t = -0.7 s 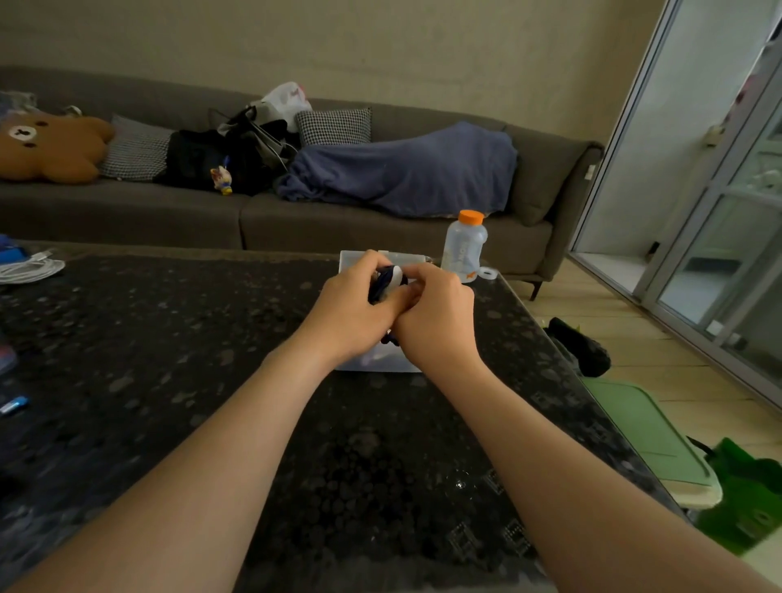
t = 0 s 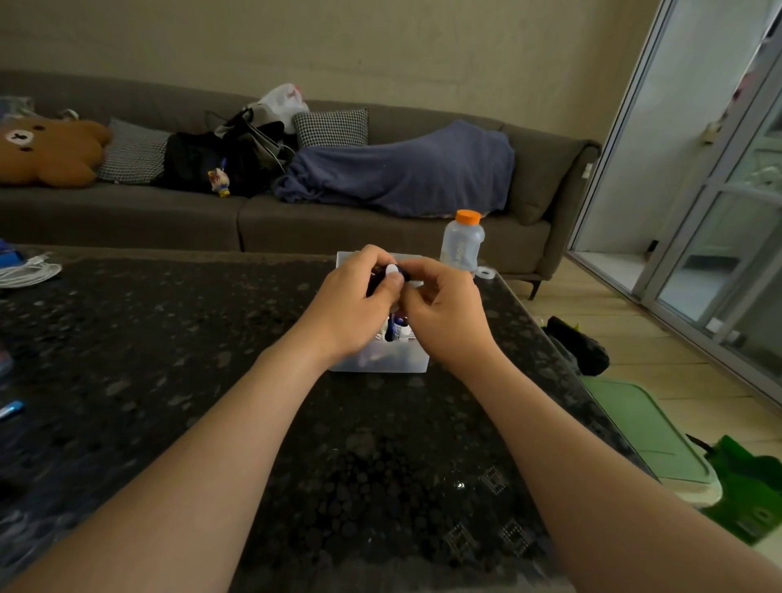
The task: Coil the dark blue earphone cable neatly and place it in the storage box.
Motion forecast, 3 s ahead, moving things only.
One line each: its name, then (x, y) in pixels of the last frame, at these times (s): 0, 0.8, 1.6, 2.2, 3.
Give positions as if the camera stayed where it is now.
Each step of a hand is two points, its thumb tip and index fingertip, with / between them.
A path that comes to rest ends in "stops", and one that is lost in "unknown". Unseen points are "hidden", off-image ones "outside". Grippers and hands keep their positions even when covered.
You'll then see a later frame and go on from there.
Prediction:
dark blue earphone cable: (385, 284) (391, 285) (386, 324) (385, 330) hidden
translucent plastic storage box with hinged lid: (381, 337) (381, 337) (381, 337) (381, 319) (379, 331)
left hand: (398, 271)/(402, 267) (375, 263)/(388, 251) (381, 309)/(359, 317) (353, 291)/(340, 281) (359, 320)/(336, 303)
right hand: (403, 285)/(391, 258) (407, 285)/(406, 270) (402, 322)/(401, 308) (417, 308)/(430, 282) (399, 345)/(387, 309)

